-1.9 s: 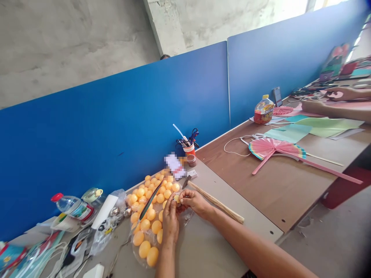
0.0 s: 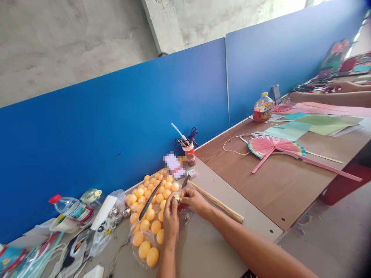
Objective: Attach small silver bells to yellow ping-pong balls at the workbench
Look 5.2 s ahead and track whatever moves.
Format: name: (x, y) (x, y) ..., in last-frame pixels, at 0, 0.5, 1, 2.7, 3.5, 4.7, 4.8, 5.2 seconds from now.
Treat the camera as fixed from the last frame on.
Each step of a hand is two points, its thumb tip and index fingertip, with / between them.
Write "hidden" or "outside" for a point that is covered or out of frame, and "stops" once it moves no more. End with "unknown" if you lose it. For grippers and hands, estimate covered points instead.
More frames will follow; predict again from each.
yellow ball with silver bell: (176, 198) (169, 198) (171, 198) (175, 198) (176, 199) (170, 198) stops
left hand: (174, 199)/(173, 193) (165, 199)/(163, 191) (169, 199)/(166, 191) (174, 200)/(173, 193) (176, 200)/(174, 195) (169, 200)/(169, 194) stops
right hand: (179, 199)/(183, 199) (191, 208)/(187, 211) (183, 203)/(183, 201) (179, 202)/(182, 202) (177, 201)/(184, 200) (184, 208)/(183, 212) (185, 207)/(183, 209) (183, 196)/(184, 196)

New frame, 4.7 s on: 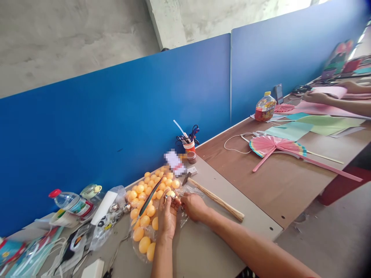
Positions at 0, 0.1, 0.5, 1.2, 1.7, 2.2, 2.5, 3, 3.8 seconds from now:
right hand: (184, 205)/(183, 208) (185, 203)/(183, 206) (183, 193)/(185, 193) (179, 197)/(182, 197) (179, 197)/(182, 199) (178, 197)/(182, 199) (177, 198)/(183, 197) (178, 195)/(183, 196) (183, 209)/(182, 208)

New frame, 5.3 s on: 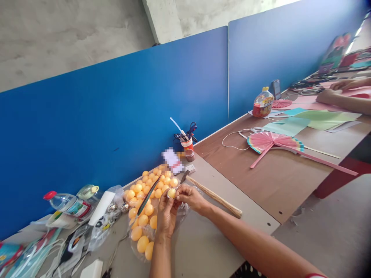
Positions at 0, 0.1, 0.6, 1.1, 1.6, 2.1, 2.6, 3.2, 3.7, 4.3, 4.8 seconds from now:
left hand: (173, 196)/(170, 189) (173, 196)/(171, 190) (174, 196)/(172, 191) (176, 196)/(171, 191) (176, 196)/(173, 192) (163, 194)/(164, 194) (165, 193)/(166, 194) (173, 195)/(174, 192) (174, 195)/(175, 193) (176, 196)/(174, 191) (170, 195)/(172, 193)
right hand: (175, 198)/(178, 198) (175, 197)/(178, 198) (176, 198)/(178, 199) (179, 198)/(179, 199) (177, 195)/(180, 194) (184, 208)/(181, 210) (185, 194)/(181, 195) (177, 195)/(180, 194) (177, 198)/(179, 198) (178, 198)/(181, 195) (181, 189)/(183, 189)

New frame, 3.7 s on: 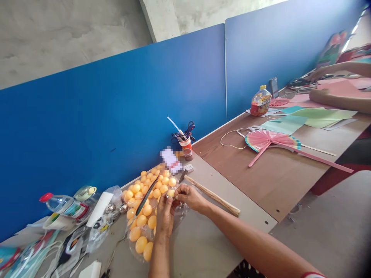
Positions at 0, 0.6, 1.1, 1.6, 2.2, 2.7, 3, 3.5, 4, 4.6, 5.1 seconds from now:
left hand: (172, 195)/(173, 193) (174, 197)/(172, 191) (168, 195)/(170, 193) (169, 196)/(169, 195) (166, 196)/(167, 193) (167, 194)/(167, 192) (167, 195)/(166, 190) (171, 194)/(170, 191) stops
right hand: (175, 198)/(177, 198) (176, 198)/(179, 195) (179, 189)/(182, 189) (182, 208)/(181, 210) (176, 196)/(178, 195) (178, 187)/(182, 189) (178, 185)/(181, 188) (174, 197)/(176, 196) (174, 197)/(178, 196) (174, 199)/(176, 197) (173, 195)/(178, 198)

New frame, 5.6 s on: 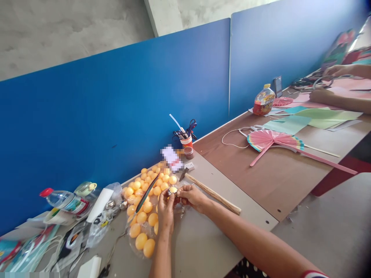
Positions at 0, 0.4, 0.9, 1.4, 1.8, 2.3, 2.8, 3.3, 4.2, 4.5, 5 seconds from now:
yellow ball with silver bell: (172, 191) (172, 191) (172, 191) (172, 190) (168, 191) (162, 196) (161, 197) (158, 203) stops
wooden-handled hammer: (209, 191) (209, 191) (209, 191) (209, 191) (209, 191) (209, 191) (210, 191) (212, 192) (198, 197) (193, 203) (193, 201)
right hand: (175, 193)/(179, 196) (175, 194)/(180, 196) (175, 195)/(179, 195) (175, 190)/(180, 192) (184, 178)/(188, 180) (186, 179)/(187, 181) (192, 183)/(192, 178) (197, 184)/(194, 182) (183, 191)/(179, 193) (179, 197)/(176, 202) (180, 199)/(178, 199)

